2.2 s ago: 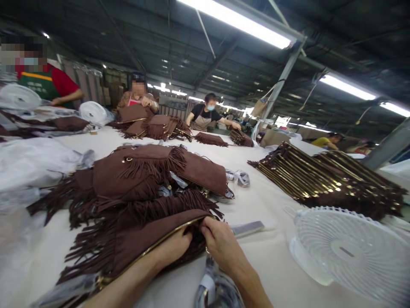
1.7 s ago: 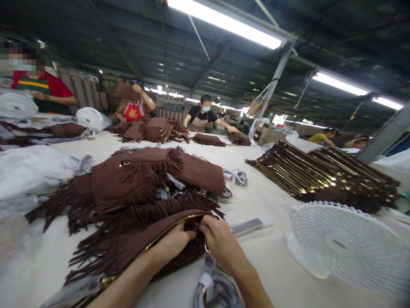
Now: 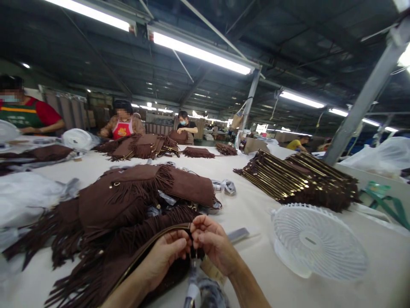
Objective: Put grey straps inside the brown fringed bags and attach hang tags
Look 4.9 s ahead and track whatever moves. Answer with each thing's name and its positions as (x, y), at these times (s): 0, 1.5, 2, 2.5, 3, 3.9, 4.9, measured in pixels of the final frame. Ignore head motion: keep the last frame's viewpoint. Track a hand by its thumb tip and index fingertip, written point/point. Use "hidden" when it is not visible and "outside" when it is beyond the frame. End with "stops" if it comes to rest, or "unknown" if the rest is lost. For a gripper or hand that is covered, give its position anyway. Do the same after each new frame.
brown fringed bag: (131, 257) (131, 255) (131, 257) (131, 257) (134, 259) (153, 275) (146, 288)
left hand: (191, 241)/(189, 241) (186, 245)/(184, 254) (183, 246)/(181, 253) (187, 246)/(184, 252) (191, 247)/(196, 252) outside unknown
right hand: (198, 238)/(196, 227) (192, 234)/(191, 242) (190, 239)/(187, 245) (192, 242)/(189, 250) (197, 247)/(191, 248) (169, 297)/(154, 284) unknown

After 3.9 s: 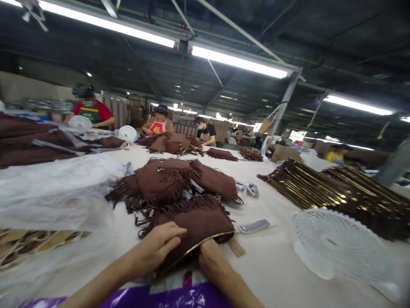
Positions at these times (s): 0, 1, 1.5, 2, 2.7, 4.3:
brown fringed bag: (191, 229) (189, 232) (188, 234) (187, 232) (189, 241) (177, 240)

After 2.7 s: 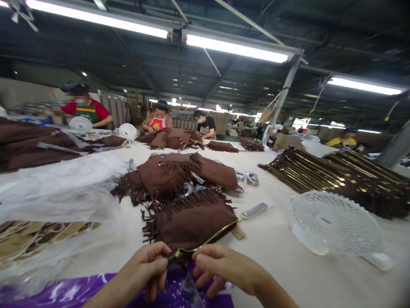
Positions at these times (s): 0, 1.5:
brown fringed bag: (191, 226) (181, 227)
right hand: (193, 259)/(192, 267) (232, 244)/(235, 257)

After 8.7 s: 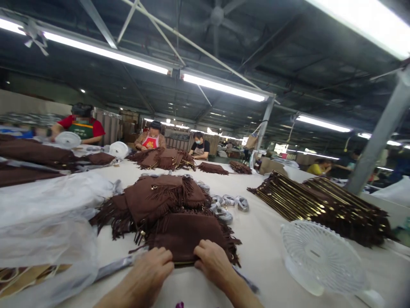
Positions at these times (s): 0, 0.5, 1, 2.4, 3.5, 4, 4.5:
brown fringed bag: (189, 238) (184, 242) (179, 246) (135, 255) stops
left hand: (158, 274)/(168, 277) (163, 272)/(178, 257) (165, 281)/(160, 285) outside outside unknown
right hand: (197, 261)/(196, 261) (196, 232)/(195, 241) (194, 224)/(194, 231) outside unknown

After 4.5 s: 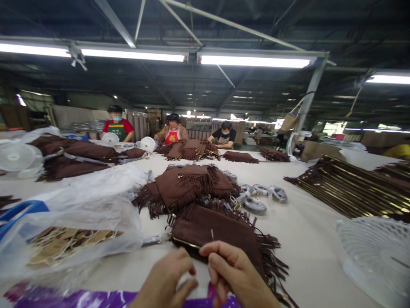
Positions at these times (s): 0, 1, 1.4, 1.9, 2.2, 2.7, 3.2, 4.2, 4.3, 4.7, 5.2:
brown fringed bag: (221, 238) (223, 232) (227, 239) (229, 241) (226, 236) (225, 239) (225, 238) (227, 238) stops
thin tag fastener cord: (212, 236) hidden hidden (198, 228) (200, 225) hidden hidden (197, 228) (197, 228) (196, 229) hidden
right hand: (204, 262)/(198, 266) (193, 228)/(191, 235) (205, 250)/(201, 256) (196, 234)/(197, 238) (200, 228)/(199, 230) (201, 228)/(202, 232) (199, 227)/(201, 233) (201, 235)/(199, 239) (202, 236)/(200, 241) (199, 233)/(198, 240) (198, 233)/(198, 239)

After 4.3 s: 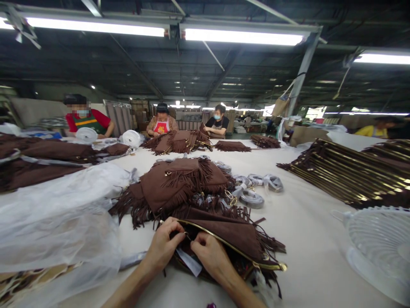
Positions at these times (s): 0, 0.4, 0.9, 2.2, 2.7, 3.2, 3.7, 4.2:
coiled grey strap: (238, 188) (238, 188) (238, 188) (244, 181) (222, 185) (154, 224) (151, 248) (154, 255)
thin tag fastener cord: (188, 237) (187, 238) hidden hidden hidden hidden hidden (194, 227)
left hand: (182, 235)/(182, 239) (183, 235)/(184, 240) (184, 235)/(192, 240) (242, 196)/(243, 188) (216, 170)/(217, 168) (147, 210)/(159, 198) (172, 214)/(172, 217) (175, 221)/(176, 227)

